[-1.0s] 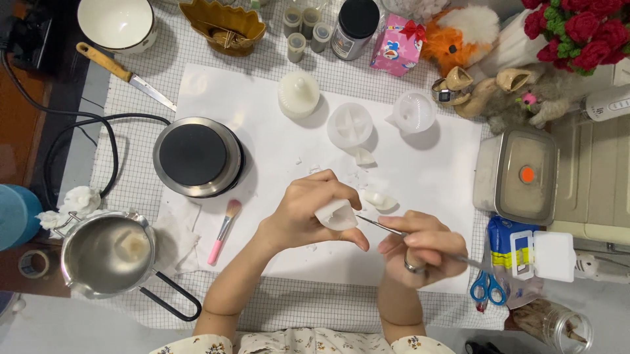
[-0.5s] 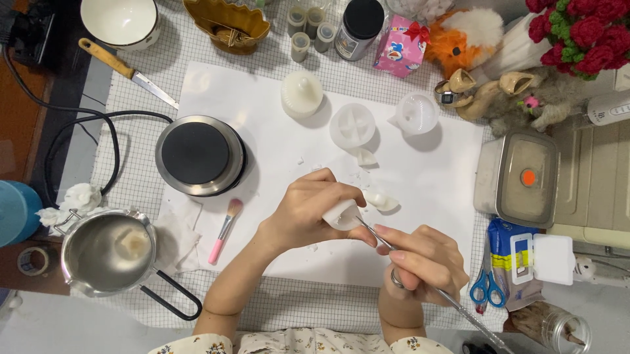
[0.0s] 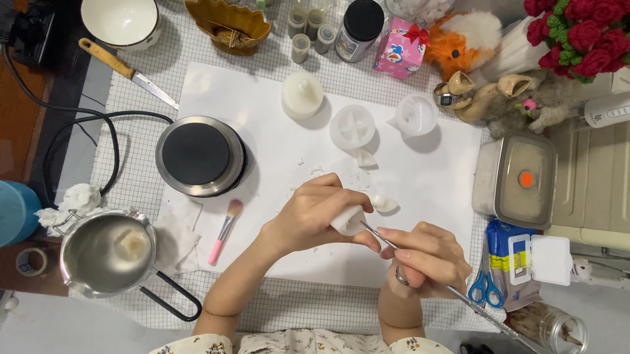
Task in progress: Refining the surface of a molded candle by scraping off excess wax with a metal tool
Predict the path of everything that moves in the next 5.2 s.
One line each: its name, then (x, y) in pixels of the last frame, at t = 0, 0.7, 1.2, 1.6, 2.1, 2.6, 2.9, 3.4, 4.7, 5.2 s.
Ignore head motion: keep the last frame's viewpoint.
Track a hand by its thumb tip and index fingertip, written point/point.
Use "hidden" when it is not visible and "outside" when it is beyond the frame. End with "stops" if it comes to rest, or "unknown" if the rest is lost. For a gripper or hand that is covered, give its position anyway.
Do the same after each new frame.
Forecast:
small white wax candle piece: (348, 220) (359, 237) (348, 216) (347, 225) (344, 224) (346, 229) (344, 231) (352, 231) (339, 225) (340, 230)
long metal scraping tool: (446, 286) (446, 297) (427, 292) (434, 296) (445, 287) (474, 273) (473, 275) (478, 245) (461, 273) (463, 263)
left hand: (377, 247)/(364, 208) (384, 270)/(377, 226) (376, 236)/(355, 203) (377, 247)/(354, 217) (372, 259)/(352, 220) (374, 257)/(365, 227) (374, 257)/(364, 228) (382, 221)/(369, 218) (374, 231)/(351, 211) (376, 244)/(351, 219)
right hand: (410, 277)/(404, 256) (408, 292)/(404, 268) (406, 296)/(401, 268) (415, 296)/(407, 275) (410, 277)/(399, 257) (414, 277)/(396, 251) (412, 277)/(394, 251) (419, 249)/(398, 231) (405, 249)/(392, 236) (408, 247)/(398, 233)

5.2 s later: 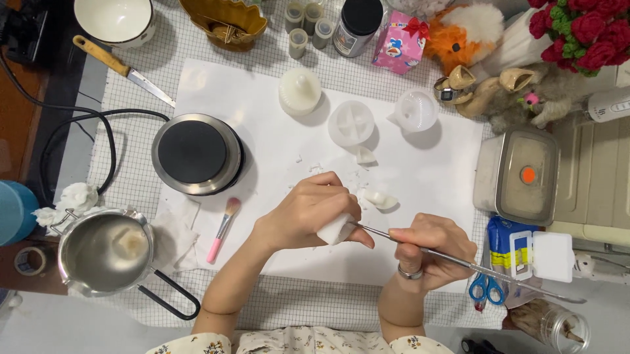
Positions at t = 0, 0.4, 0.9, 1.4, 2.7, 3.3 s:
small white wax candle piece: (337, 229) (339, 230) (335, 224) (331, 215) (330, 214) (343, 208)
long metal scraping tool: (461, 263) (433, 270) (460, 286) (451, 290) (444, 294) (421, 291)
left hand: (373, 244)/(348, 219) (373, 239)/(356, 221) (372, 241)/(346, 210) (371, 218)/(349, 206) (353, 251)/(345, 208) (350, 236)/(363, 201)
right hand: (405, 247)/(395, 232) (398, 268)/(388, 243) (411, 272)/(402, 247) (396, 276)/(390, 244) (394, 276)/(397, 261) (389, 276)/(393, 264)

